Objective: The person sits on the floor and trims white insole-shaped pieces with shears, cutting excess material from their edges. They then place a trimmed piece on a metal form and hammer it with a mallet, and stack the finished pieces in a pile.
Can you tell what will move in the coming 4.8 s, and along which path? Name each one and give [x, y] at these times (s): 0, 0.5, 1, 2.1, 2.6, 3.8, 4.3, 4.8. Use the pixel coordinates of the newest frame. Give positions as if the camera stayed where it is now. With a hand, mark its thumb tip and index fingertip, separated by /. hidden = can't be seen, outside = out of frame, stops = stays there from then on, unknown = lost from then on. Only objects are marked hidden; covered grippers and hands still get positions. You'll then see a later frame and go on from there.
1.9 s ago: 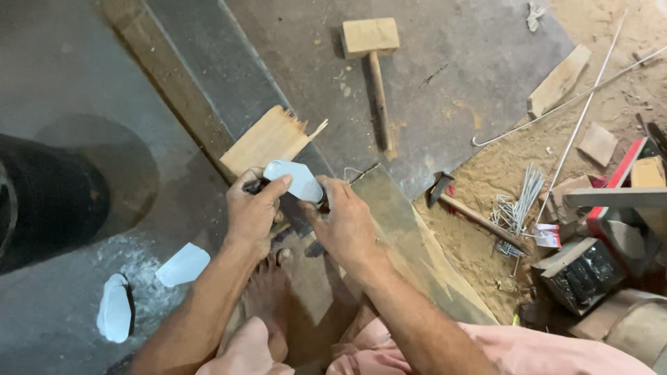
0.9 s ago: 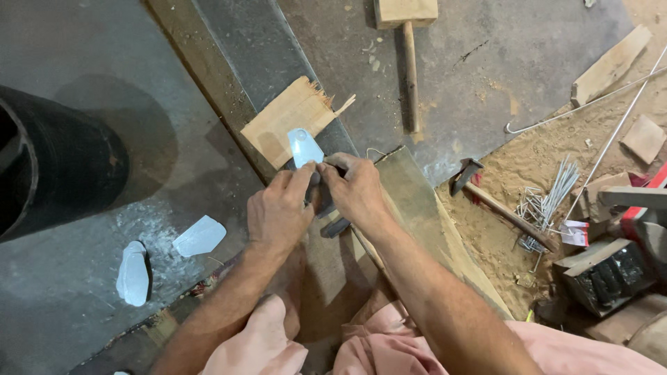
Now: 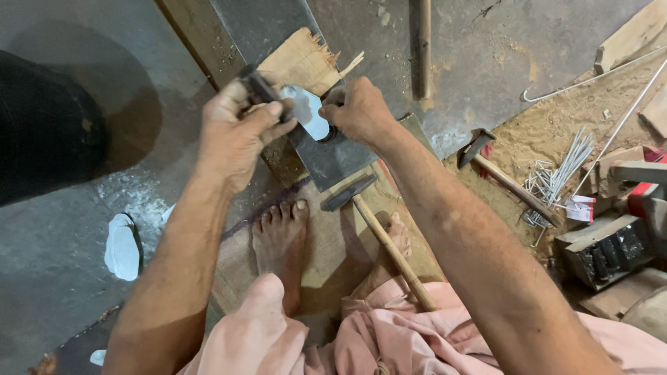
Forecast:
white angular metal plate: [307, 111] [317, 127] [318, 129] [295, 97] [297, 98] [297, 101] [295, 98] [301, 102]
dark steel punch: [265, 91] [295, 95] [301, 101] [317, 114] [315, 123] [311, 108] [307, 105] [320, 123]
steel hammer with light wooden handle: [382, 240] [382, 240] [382, 240] [406, 303] [359, 222] hidden [395, 229] hidden
left hand: [279, 107]/[276, 83] [301, 105]/[300, 87] [305, 109]/[306, 93] [328, 130]/[329, 118] [332, 129]/[326, 114] [323, 112]/[325, 100] [323, 112]/[323, 107] [334, 134]/[331, 119]
right hand: [324, 114]/[328, 107] [325, 114]/[328, 105] [334, 114]/[330, 108] [423, 262]/[441, 254] [407, 196]/[423, 198] [516, 183]/[511, 180] [407, 230]/[424, 233] outside/[578, 312]

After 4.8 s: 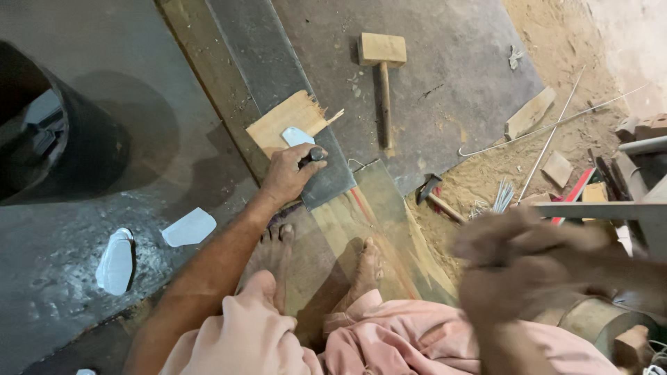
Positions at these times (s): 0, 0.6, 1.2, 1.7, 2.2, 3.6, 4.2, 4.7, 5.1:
white angular metal plate: [299, 140] [299, 139] [296, 138] [307, 158] [307, 155] [79, 272] outside outside outside
dark steel punch: [313, 156] [312, 157] [309, 153] [292, 140] [289, 142] [42, 287] outside [139, 246] [180, 227]
steel hammer with light wooden handle: [594, 266] [419, 193] [374, 164] [363, 187] [347, 195] [366, 213] [392, 202] [397, 213] [397, 213]
left hand: [323, 164]/[321, 154] [322, 165]/[320, 154] [320, 162]/[318, 149] [306, 144]/[301, 149] [291, 132]/[300, 134] [72, 260]/[67, 259] outside [160, 244]/[143, 230] [190, 227]/[181, 216]
right hand: [533, 273]/[488, 252] [382, 216]/[394, 219] [396, 208]/[409, 205] [375, 226]/[392, 228] [365, 226]/[381, 226] [261, 295]/[269, 271] [385, 214]/[393, 213] [399, 224]/[403, 223] [406, 229]/[409, 228]

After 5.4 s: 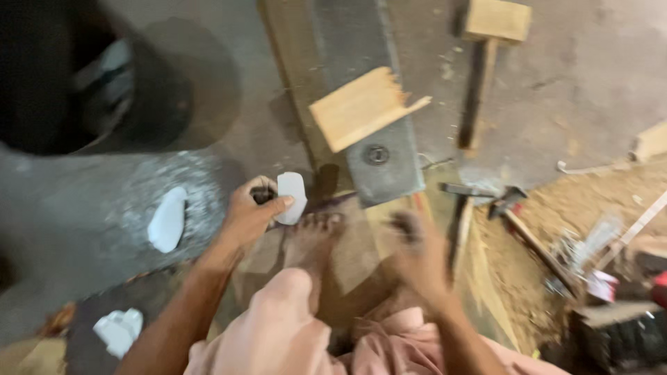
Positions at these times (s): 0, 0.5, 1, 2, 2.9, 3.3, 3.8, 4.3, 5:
white angular metal plate: [291, 198] [345, 198] [342, 244] [380, 155] [378, 160] [377, 159] [372, 155] [376, 159] [354, 131]
dark steel punch: [263, 194] [342, 213] [330, 256] hidden hidden hidden [373, 112] [373, 135] [377, 143]
steel hammer with light wooden handle: [462, 229] [462, 229] [462, 229] [462, 229] [462, 229] [462, 229] [462, 229] [462, 229] [480, 234]
left hand: [290, 200]/[281, 196] [337, 193]/[347, 191] [340, 224]/[351, 224] [366, 147]/[366, 142] [364, 148]/[362, 145] [370, 147]/[376, 134] [373, 123]/[379, 107] [381, 148]/[382, 137] [383, 158]/[383, 144]
right hand: [394, 232]/[395, 214] [345, 234]/[357, 209] [340, 281]/[356, 237] [398, 154]/[396, 143] [388, 153]/[392, 148] [387, 153]/[389, 147] [388, 153]/[391, 150] [388, 154]/[391, 148] [472, 247]/[483, 248]

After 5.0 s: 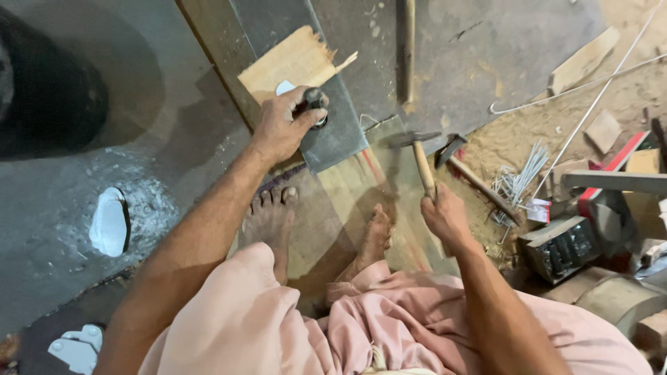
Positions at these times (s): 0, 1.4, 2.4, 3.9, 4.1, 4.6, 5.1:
white angular metal plate: [289, 92] [291, 92] [310, 110] [309, 104] [297, 95] [299, 106] [311, 120]
dark steel punch: [314, 101] [314, 108] [288, 87] [271, 104] [259, 94] [220, 90] [297, 83]
steel hammer with light wooden handle: [426, 177] outside [362, 157] hidden [378, 205] stops
left hand: [321, 115]/[320, 101] [324, 117]/[322, 104] [296, 87]/[299, 85] [303, 105]/[294, 98] [290, 94]/[277, 91] [225, 63]/[229, 70] [300, 86]/[297, 74]
right hand: [421, 191]/[431, 190] [563, 229]/[516, 217] [374, 190]/[394, 192] [321, 135]/[333, 108] [321, 100]/[320, 99] [318, 106]/[318, 102] [324, 104]/[321, 98]

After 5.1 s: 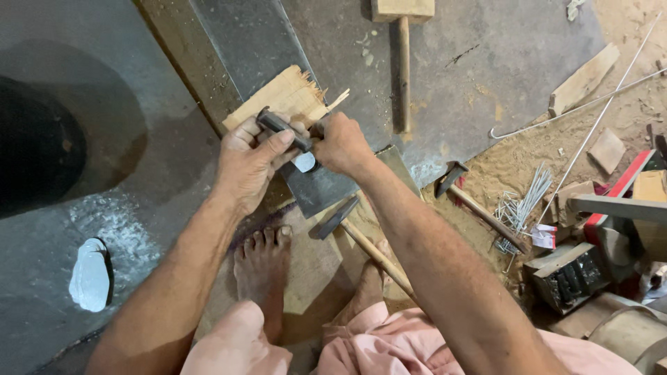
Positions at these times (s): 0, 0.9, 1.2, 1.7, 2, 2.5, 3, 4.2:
white angular metal plate: [302, 159] [282, 135] [280, 135] [277, 136] [282, 137] [282, 138] [284, 137] [300, 160]
dark steel punch: [285, 130] [302, 152] [299, 148] [299, 155] [303, 154] [304, 158] [300, 159] [277, 137]
steel hammer with light wooden handle: [373, 253] [372, 254] [384, 278] [379, 230] [585, 320] [565, 310] [450, 278] [361, 198]
left hand: [288, 134]/[284, 120] [312, 163]/[312, 148] [311, 161]/[311, 148] [313, 164]/[310, 148] [312, 166]/[310, 151] [314, 168]/[310, 153] [314, 170]/[304, 155] [277, 131]/[286, 129]
right hand: [316, 143]/[312, 135] [370, 268]/[389, 265] [400, 288]/[414, 279] [388, 234]/[411, 230] [429, 249]/[434, 262] [406, 245]/[409, 243] [407, 240]/[409, 236] [369, 223]/[389, 219]

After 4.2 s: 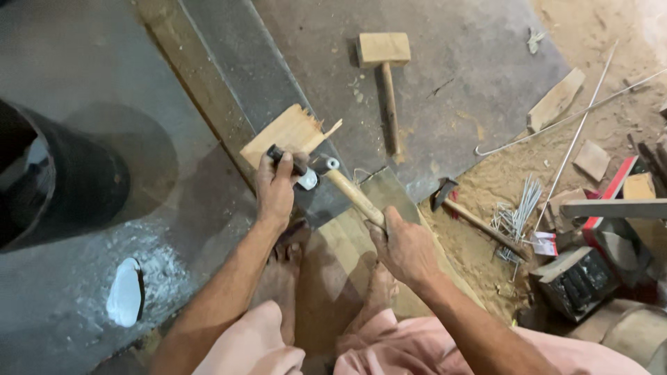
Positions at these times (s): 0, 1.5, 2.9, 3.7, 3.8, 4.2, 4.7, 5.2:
white angular metal plate: [306, 178] outside hidden hidden hidden outside stops
dark steel punch: [287, 160] outside hidden hidden hidden hidden [184, 339] [184, 339]
steel hammer with light wooden handle: [356, 198] hidden [404, 236] stops
stack of white oval metal pieces: [125, 293] [125, 293] [130, 274] [279, 251] [284, 238] [294, 216] [295, 256] [304, 251]
left hand: [286, 155]/[294, 154] outside [144, 258]/[131, 258] [264, 209]/[294, 224] [256, 204]/[288, 214] [276, 203]/[286, 193] [294, 236]/[306, 236] [302, 244]/[312, 233]
right hand: [370, 229]/[388, 225] [369, 208]/[375, 206] [409, 235]/[410, 228] [293, 303]/[302, 270] [296, 281]/[301, 252] [300, 242]/[302, 230] [308, 253]/[319, 239] [321, 235]/[317, 234]

